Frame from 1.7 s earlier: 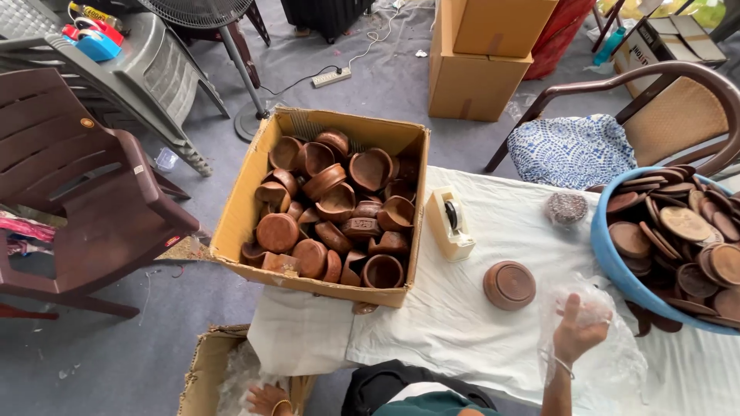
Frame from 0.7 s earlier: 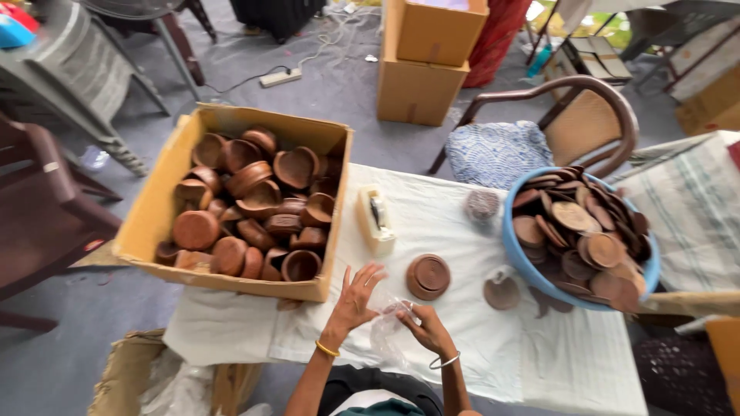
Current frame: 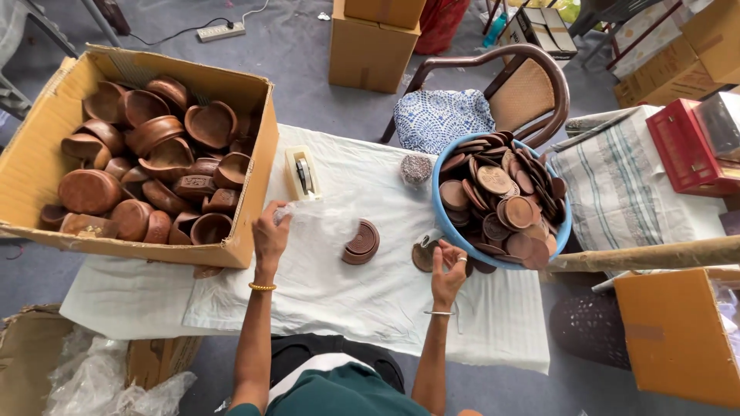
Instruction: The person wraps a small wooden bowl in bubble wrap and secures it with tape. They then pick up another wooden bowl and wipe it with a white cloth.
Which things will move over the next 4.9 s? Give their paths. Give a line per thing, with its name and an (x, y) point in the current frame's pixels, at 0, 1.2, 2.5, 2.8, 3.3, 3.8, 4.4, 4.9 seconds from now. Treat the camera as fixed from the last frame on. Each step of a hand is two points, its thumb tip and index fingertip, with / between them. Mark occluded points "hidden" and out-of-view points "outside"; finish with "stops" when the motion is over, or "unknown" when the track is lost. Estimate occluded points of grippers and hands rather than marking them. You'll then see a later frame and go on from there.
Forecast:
clear bubble wrap sheet: (324, 222) (352, 242) (367, 287) (363, 274) (358, 267) (335, 235) (340, 242) (372, 232)
left hand: (292, 213)/(287, 205) (333, 211)/(333, 212) (318, 217)/(315, 216) (336, 225)/(339, 224) (314, 198)/(308, 213) (286, 202)/(290, 199) (286, 203)/(283, 206) (354, 193)/(346, 177)
right hand: (436, 246)/(442, 246) (377, 215)/(385, 206) (363, 230)/(360, 229) (364, 229)/(364, 224) (358, 233)/(353, 229) (355, 230)/(364, 214) (390, 222)/(390, 226) (419, 207)/(423, 202)

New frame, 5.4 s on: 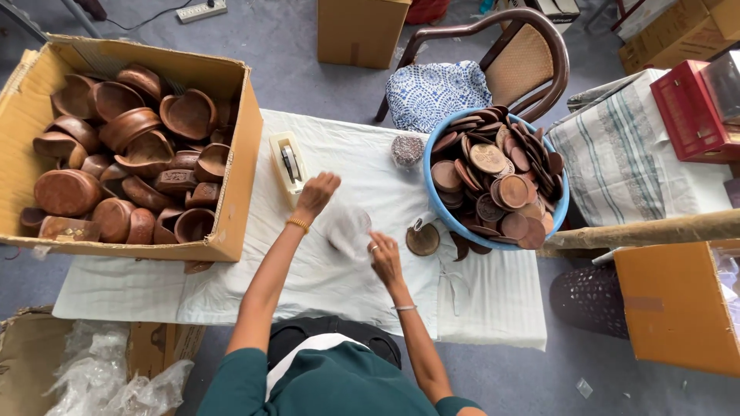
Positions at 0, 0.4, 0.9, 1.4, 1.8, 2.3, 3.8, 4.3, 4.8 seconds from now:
small round wooden bowl with coasters: (349, 229) (349, 229) (349, 229) (349, 229) (349, 229) (349, 229) (349, 212) (352, 213) (350, 219)
clear bubble wrap sheet: (349, 229) (337, 265) (331, 273) (338, 281) (326, 263) (355, 237) (347, 232) stops
left hand: (331, 184)/(333, 183) (287, 249)/(294, 248) (312, 235)/(302, 225) (311, 266)/(312, 256) (302, 216)/(301, 212) (337, 204)/(323, 193) (336, 248)/(340, 195) (337, 244)/(337, 200) (335, 245)/(334, 203)
right hand: (374, 251)/(370, 246) (376, 242)/(379, 242) (367, 263)/(367, 263) (366, 267)/(371, 268) (356, 286)/(357, 285) (401, 203)/(405, 208) (346, 247)/(360, 199) (354, 246)/(367, 202) (351, 249)/(368, 210)

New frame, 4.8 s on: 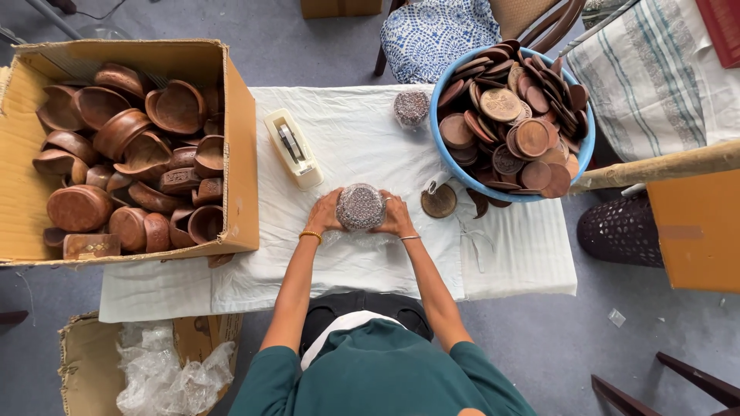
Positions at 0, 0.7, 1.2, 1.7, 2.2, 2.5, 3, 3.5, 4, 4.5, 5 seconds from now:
small round wooden bowl with coasters: (361, 207) (357, 245) (363, 241) (362, 225) (355, 217) (355, 217) (355, 217) (355, 217) (352, 213) stops
clear bubble wrap sheet: (361, 214) (358, 252) (365, 240) (364, 226) (356, 226) (355, 230) (348, 221) (348, 211) (349, 208) (353, 208) (352, 202)
left hand: (350, 229)/(343, 186) (342, 267)/(340, 229) (347, 238)/(345, 233) (347, 220)/(337, 233) (340, 244)/(339, 248) (324, 235)/(319, 235) (317, 227)/(304, 219) (339, 208)/(325, 196) (342, 205)/(336, 192) (333, 203)/(332, 196) (350, 209)/(337, 182)
right hand: (367, 232)/(380, 188) (368, 267)/(380, 225) (373, 236)/(388, 227) (375, 215)/(392, 222) (377, 242)/(391, 230) (388, 238)/(394, 229) (374, 205)/(382, 196) (368, 196)/(362, 194) (330, 246)/(364, 197) (349, 219)/(369, 194) (352, 212)/(364, 193)

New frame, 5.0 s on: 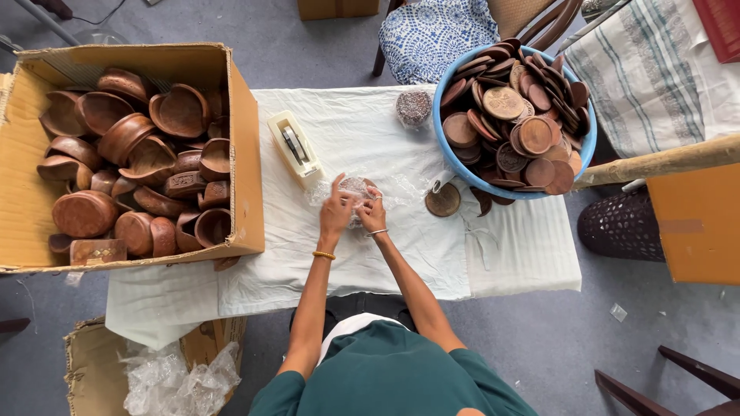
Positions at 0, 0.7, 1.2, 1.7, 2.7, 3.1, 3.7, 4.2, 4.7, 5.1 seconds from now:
left hand: (356, 201)/(343, 173) (353, 202)/(354, 189) (353, 208)/(351, 190) (360, 209)/(362, 201) (364, 210)/(361, 203) (360, 215)/(354, 198) (362, 215)/(352, 194) (361, 210)/(355, 195) (352, 208)/(349, 199) (351, 201)/(340, 189)
right hand: (357, 205)/(369, 186) (358, 205)/(370, 187) (399, 186)/(403, 180) (388, 203)/(397, 195) (381, 185)/(382, 183) (368, 186)/(357, 192) (374, 159)/(373, 153) (357, 160)/(360, 158) (355, 179)/(353, 181) (362, 177)/(355, 183)

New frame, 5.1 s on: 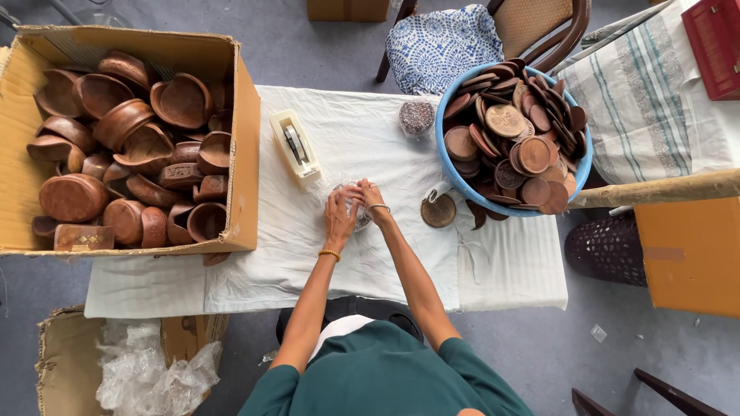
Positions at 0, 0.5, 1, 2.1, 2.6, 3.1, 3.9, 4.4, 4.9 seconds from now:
left hand: (353, 200)/(342, 187) (351, 203)/(351, 191) (326, 197)/(322, 196) (347, 172)/(344, 175) (354, 206)/(356, 200) (362, 212)/(359, 201) (331, 207)/(319, 193) (363, 217)/(354, 194) (359, 214)/(356, 194)
right hand: (364, 177)/(356, 182) (357, 191)/(363, 175) (349, 197)/(367, 180) (349, 196)/(365, 178) (353, 197)/(364, 176) (359, 186)/(366, 182) (356, 191)/(368, 182) stops

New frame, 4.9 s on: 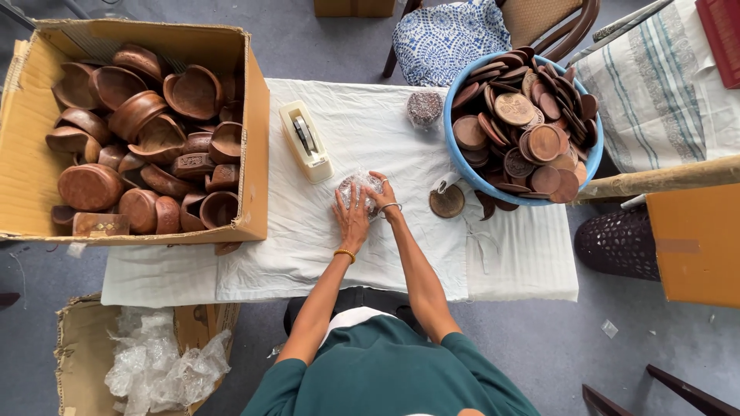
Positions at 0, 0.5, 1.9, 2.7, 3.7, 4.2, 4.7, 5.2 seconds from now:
small round wooden bowl with coasters: (361, 198) (359, 198) (364, 185) (366, 182) (362, 192) stops
clear bubble wrap sheet: (360, 194) (359, 198) (367, 184) (368, 181) (362, 189) stops
piece of clear tape: hidden hidden hidden (329, 165) (367, 181) (364, 171) (373, 178) (374, 181)
right hand: (365, 188)/(370, 170) (347, 161)/(354, 146) (318, 143)/(318, 151) (314, 156)/(316, 166) (369, 180)/(368, 180) (361, 166)/(362, 177) (368, 179)/(380, 185) (373, 183)/(394, 186)

